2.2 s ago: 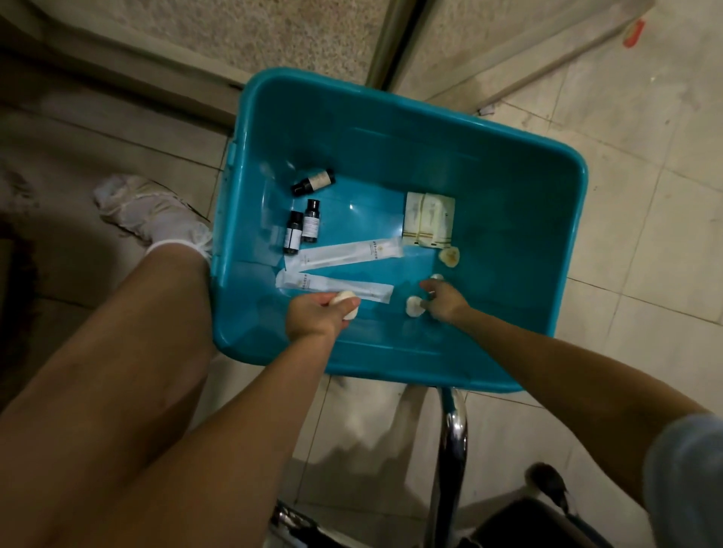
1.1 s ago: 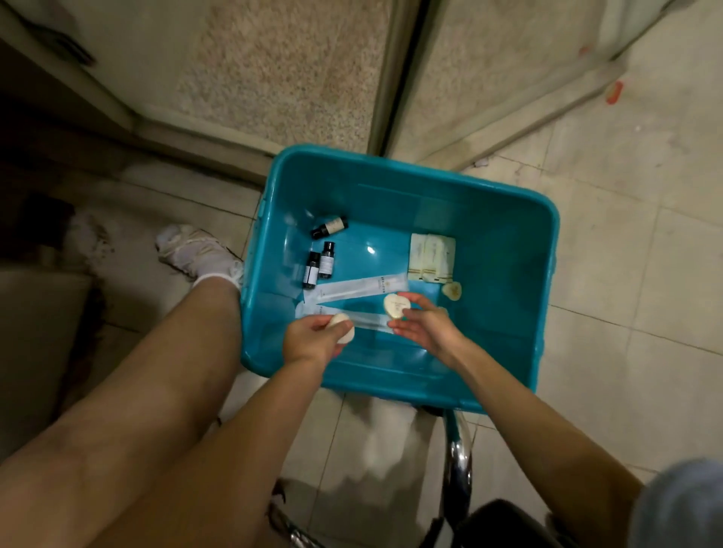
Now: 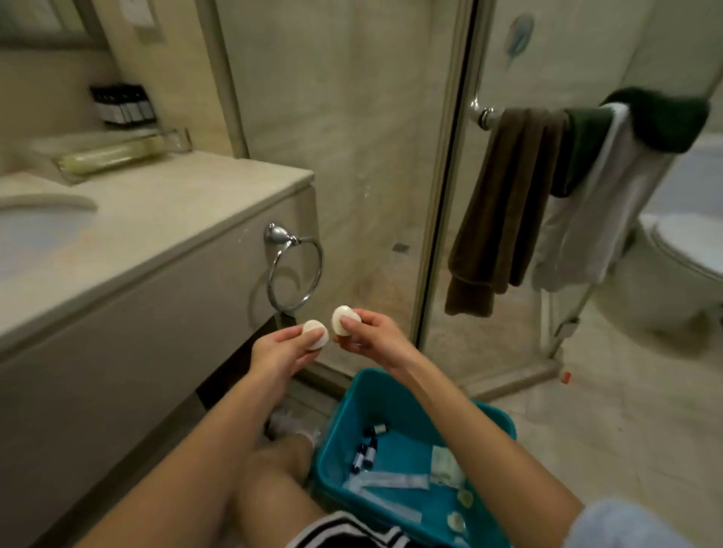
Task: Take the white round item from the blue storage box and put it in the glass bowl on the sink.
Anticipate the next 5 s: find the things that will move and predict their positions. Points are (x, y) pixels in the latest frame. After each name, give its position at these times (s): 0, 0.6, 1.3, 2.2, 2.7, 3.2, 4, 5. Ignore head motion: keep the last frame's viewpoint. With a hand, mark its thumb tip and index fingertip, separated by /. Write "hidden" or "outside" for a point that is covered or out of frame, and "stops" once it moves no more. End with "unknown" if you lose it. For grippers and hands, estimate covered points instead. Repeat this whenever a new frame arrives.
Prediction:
white round soap: (315, 333) outside outside outside outside outside outside hidden
white round soap: (345, 320) outside outside outside outside outside outside hidden
left hand: (323, 333)/(313, 329) outside outside outside outside outside outside (297, 280)/(294, 279)
right hand: (339, 321)/(333, 317) outside outside outside outside outside outside (314, 284)/(311, 290)

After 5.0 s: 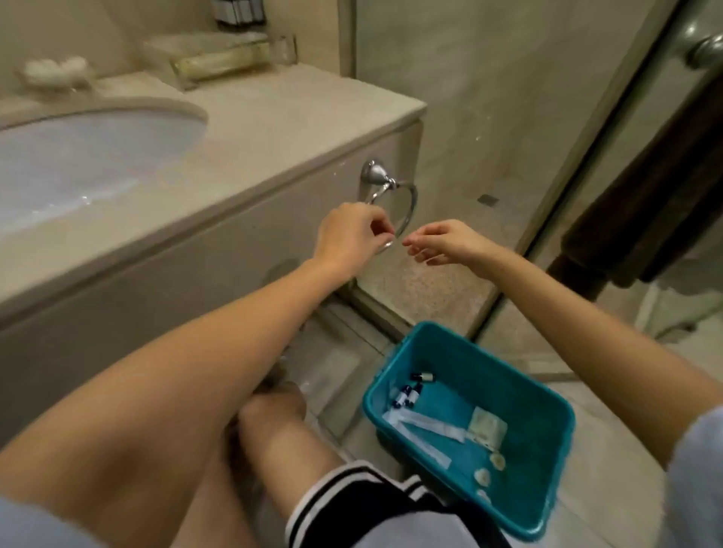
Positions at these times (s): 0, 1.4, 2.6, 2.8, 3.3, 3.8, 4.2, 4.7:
white round soap: (482, 477) (479, 479) (457, 387) (460, 355) (396, 238) outside outside outside
left hand: (394, 234)/(391, 232) (455, 453)/(448, 436) (452, 403)/(441, 395) (456, 365)/(449, 360) (388, 232)/(378, 226) outside (21, 82)/(27, 91) (3, 34)/(3, 39)
right hand: (409, 240)/(405, 246) (470, 488)/(482, 477) (454, 400)/(458, 395) (454, 367)/(453, 359) (391, 231)/(384, 216) outside (7, 75)/(9, 72) (6, 38)/outside

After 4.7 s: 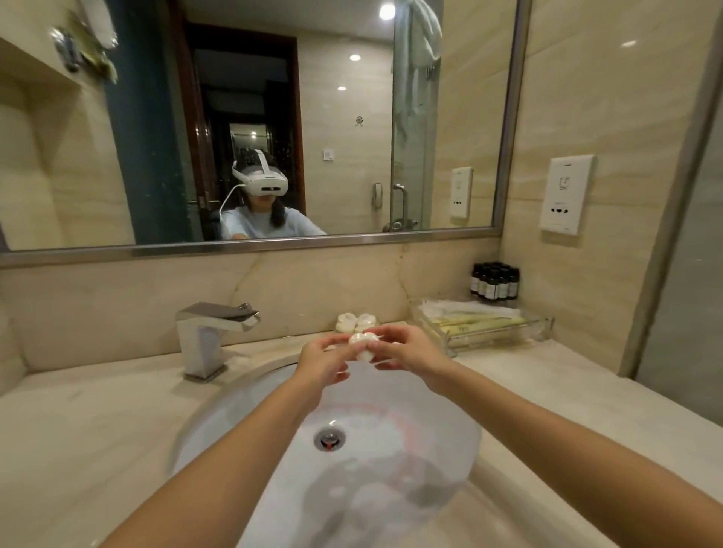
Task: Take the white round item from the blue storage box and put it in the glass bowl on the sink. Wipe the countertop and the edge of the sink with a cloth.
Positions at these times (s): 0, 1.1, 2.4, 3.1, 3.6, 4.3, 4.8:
white round soap: (364, 345) (351, 311) (350, 318) (362, 338) hidden hidden hidden
left hand: (366, 341)/(359, 338) (354, 321)/(345, 309) (344, 320)/(344, 314) (254, 429)/(260, 428) outside outside outside
right hand: (366, 344)/(362, 336) (357, 312)/(356, 309) (356, 323)/(360, 312) (358, 363)/(353, 368) (42, 462)/(51, 478) outside outside

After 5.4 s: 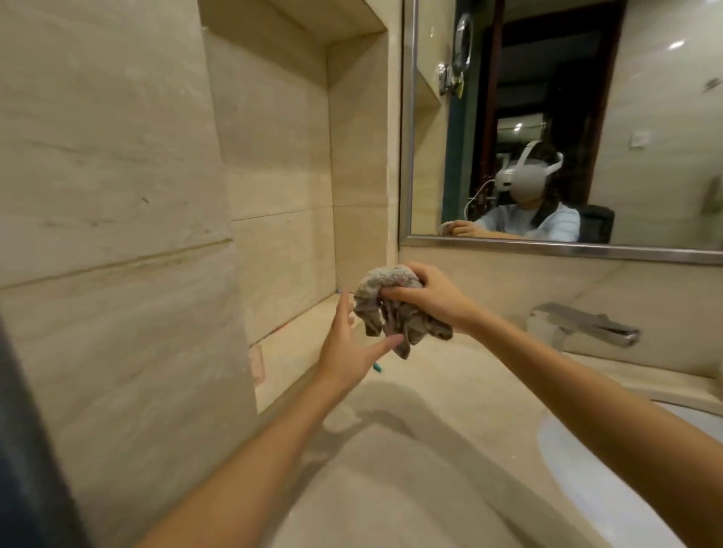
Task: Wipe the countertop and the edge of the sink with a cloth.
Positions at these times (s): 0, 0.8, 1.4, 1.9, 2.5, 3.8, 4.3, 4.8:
gray cleaning cloth: (395, 305) outside outside hidden hidden outside outside outside
left hand: (404, 335)/(347, 287) outside outside unknown
right hand: (381, 290)/(377, 279) outside outside unknown

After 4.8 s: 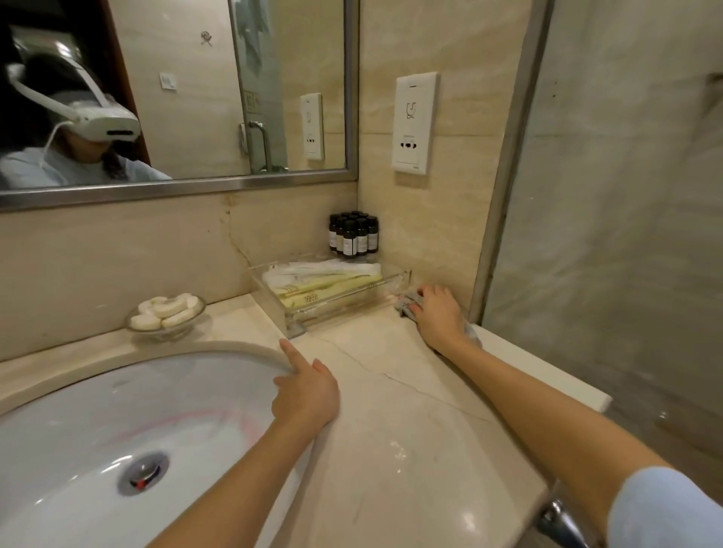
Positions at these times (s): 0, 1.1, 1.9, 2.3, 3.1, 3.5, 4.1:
gray cleaning cloth: (413, 305) (369, 348) (490, 403) (459, 433) hidden hidden outside
left hand: (310, 358)/(279, 337) (308, 362)/(273, 344) (219, 547)/(229, 545) outside/(226, 525) unknown
right hand: (412, 300)/(422, 291) (376, 348)/(369, 326) (485, 358)/(478, 343) (455, 439)/(458, 400) unknown

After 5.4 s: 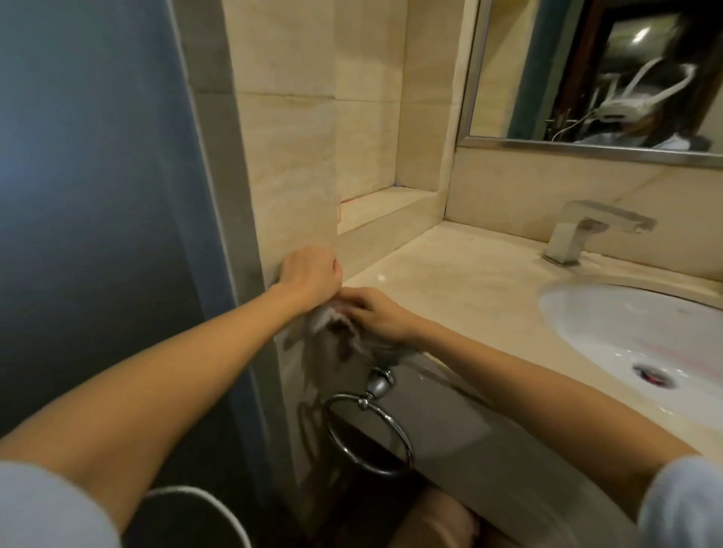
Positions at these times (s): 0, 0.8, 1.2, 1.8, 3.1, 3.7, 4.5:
gray cleaning cloth: (339, 324) (419, 299) (392, 312) (584, 309) (712, 393) outside outside
left hand: (336, 257)/(330, 270) (350, 295)/(352, 277) (354, 296)/(359, 279) (445, 275)/(446, 253) (579, 316)/(587, 295) (716, 374)/outside (597, 338)/(594, 330)
right hand: (337, 308)/(326, 302) (418, 296)/(426, 279) (396, 304)/(397, 284) (570, 277)/(565, 263) (705, 387)/(719, 381) outside outside

